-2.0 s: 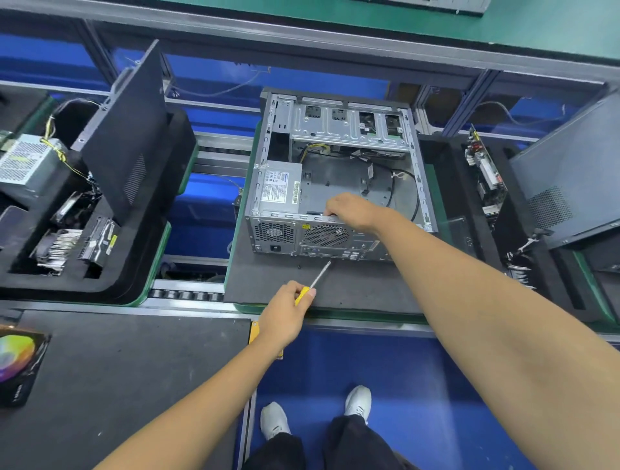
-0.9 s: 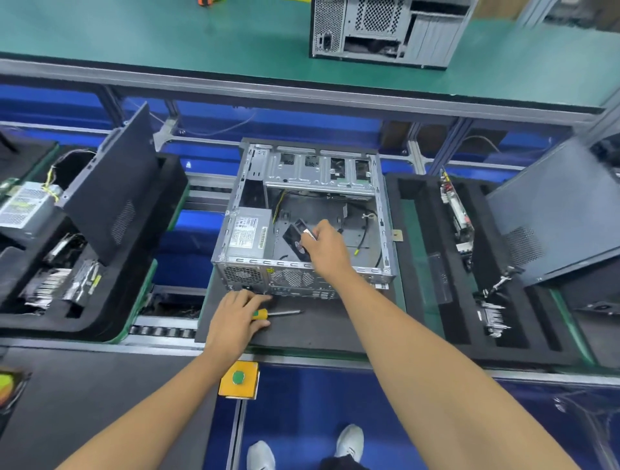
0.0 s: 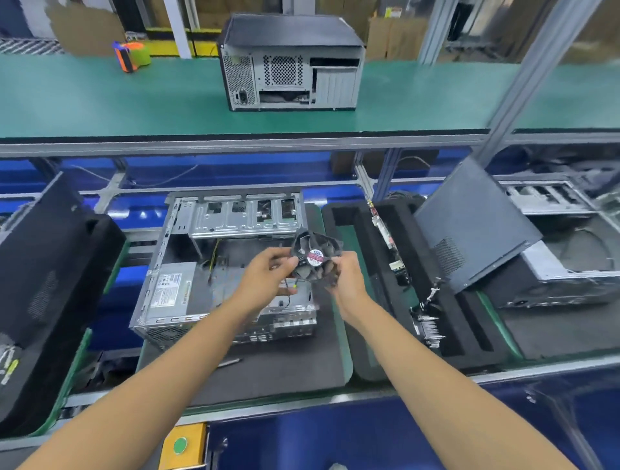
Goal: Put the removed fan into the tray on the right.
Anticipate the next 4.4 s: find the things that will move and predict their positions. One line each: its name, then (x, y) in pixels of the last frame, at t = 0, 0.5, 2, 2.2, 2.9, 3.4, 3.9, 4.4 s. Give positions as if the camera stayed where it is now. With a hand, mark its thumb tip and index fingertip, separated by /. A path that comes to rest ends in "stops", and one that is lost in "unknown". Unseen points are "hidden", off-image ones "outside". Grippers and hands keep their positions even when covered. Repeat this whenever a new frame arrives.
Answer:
green and yellow screwdriver: (225, 363) (225, 363) (189, 368) (185, 367) (184, 364) (241, 358) (275, 346) (282, 343)
black case fan: (315, 257) (393, 280) (406, 287) stops
left hand: (295, 260)/(292, 255) (408, 283)/(393, 280) (199, 359)/(199, 360) (207, 354)/(202, 355) (203, 368)/(202, 363) (263, 359)/(258, 354) (286, 352)/(285, 345) (293, 351)/(287, 348)
right hand: (329, 264)/(326, 264) (405, 296)/(403, 289) (255, 371)/(247, 348) (244, 360)/(239, 338) (254, 358)/(253, 351) (287, 353)/(270, 356) (304, 353)/(284, 356) (379, 303)/(373, 301)

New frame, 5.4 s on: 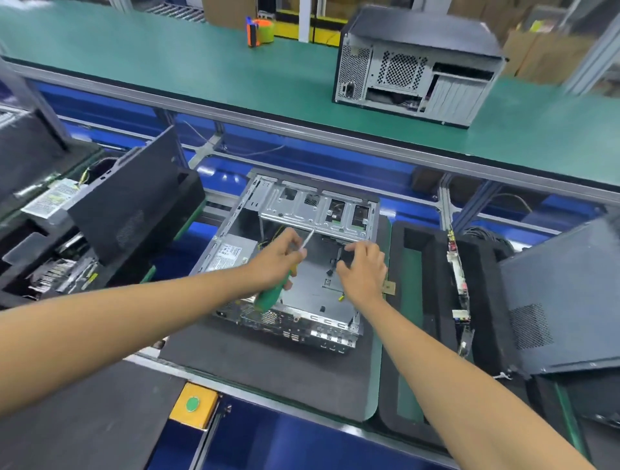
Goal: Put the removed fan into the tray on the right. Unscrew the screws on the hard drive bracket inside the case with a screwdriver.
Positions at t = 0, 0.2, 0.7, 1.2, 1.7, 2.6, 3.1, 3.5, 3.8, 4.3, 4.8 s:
green and yellow screwdriver: (282, 277) (302, 245) (349, 207) (365, 179) (371, 186) (374, 189) (375, 191) (372, 190) (376, 190) (374, 190) (370, 191)
left hand: (303, 252)/(299, 251) (321, 220)/(317, 221) (342, 193)/(337, 202) (352, 205)/(350, 197) (363, 212)/(363, 211) (361, 210)/(365, 214) (361, 213)/(365, 213) (363, 209)/(365, 218) (362, 209)/(366, 214) (360, 209)/(365, 212) (367, 214)/(362, 214)
right hand: (343, 262)/(347, 250) (342, 258)/(342, 256) (364, 220)/(368, 218) (378, 154)/(388, 165) (374, 159)/(385, 167) (379, 159)/(388, 169) (373, 163)/(390, 173) (370, 169)/(381, 176) (376, 169)/(387, 171) (374, 169)/(386, 174) (377, 177)/(379, 170)

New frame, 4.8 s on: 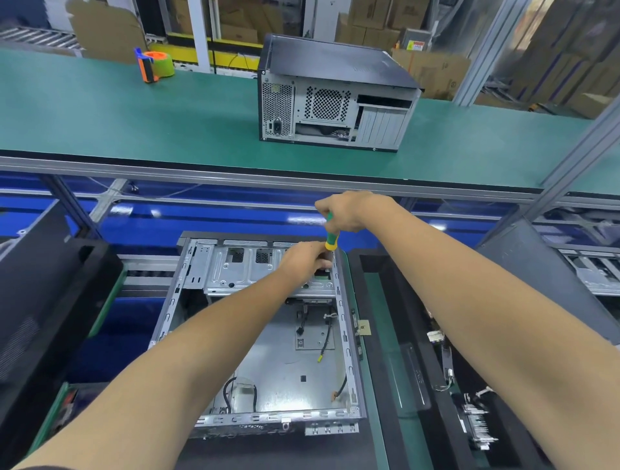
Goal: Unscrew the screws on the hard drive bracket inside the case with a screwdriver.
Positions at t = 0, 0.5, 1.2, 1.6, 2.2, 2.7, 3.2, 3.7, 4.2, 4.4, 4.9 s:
right hand: (335, 226)/(336, 220) (324, 212)/(334, 214) (330, 213)/(337, 219) (324, 213)/(333, 211) (323, 214)/(336, 218) (344, 229)/(332, 236) (334, 220)/(337, 222) (328, 217)/(330, 220) (329, 211)/(324, 213) (338, 232)/(316, 220) (330, 216)/(329, 217)

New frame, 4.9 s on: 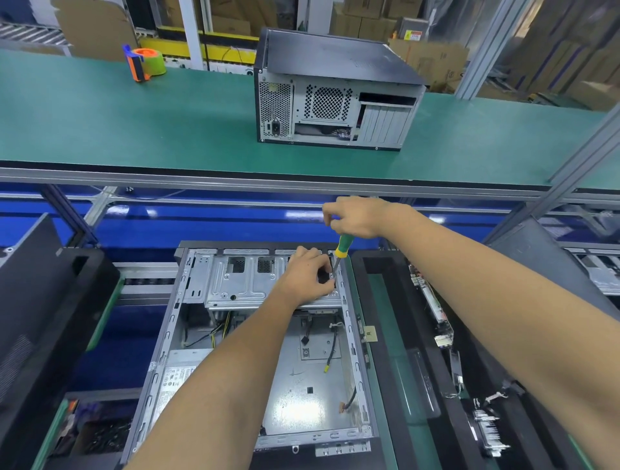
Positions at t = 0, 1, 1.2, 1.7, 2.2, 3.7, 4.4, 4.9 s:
right hand: (335, 224)/(334, 225) (351, 235)/(338, 233) (337, 229)/(338, 227) (347, 235)/(327, 230) (343, 241)/(328, 228) (340, 236)/(324, 233) (329, 237)/(333, 229) (343, 239)/(324, 233)

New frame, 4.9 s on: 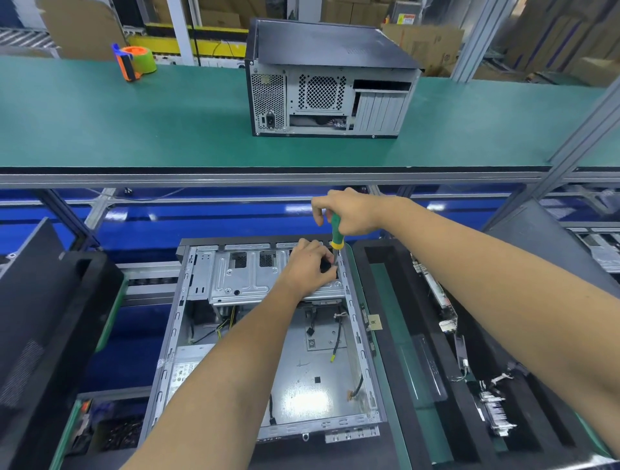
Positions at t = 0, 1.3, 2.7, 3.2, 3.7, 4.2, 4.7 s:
green and yellow screwdriver: (337, 242) (342, 228) (347, 251) stops
right hand: (343, 229)/(324, 224) (354, 215)/(334, 213) (360, 228)/(349, 228) (357, 226)/(345, 227) (352, 228)/(343, 226) (351, 228)/(342, 227) (355, 231)/(342, 235)

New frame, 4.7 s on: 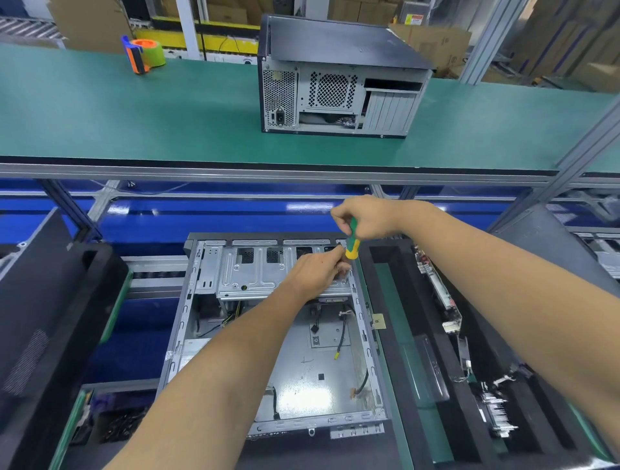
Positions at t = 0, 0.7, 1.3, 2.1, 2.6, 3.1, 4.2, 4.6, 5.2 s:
left hand: (344, 260)/(339, 265) (348, 262)/(339, 266) (349, 263)/(339, 268) (337, 252)/(335, 260) (280, 243)/(273, 250) (271, 246)/(266, 253) stops
right hand: (365, 230)/(352, 233) (363, 237)/(361, 233) (349, 220)/(364, 227) (359, 243)/(358, 233) (368, 241)/(357, 239) (362, 238)/(344, 248) (357, 229)/(363, 231) (344, 228)/(355, 229) (352, 234)/(350, 231)

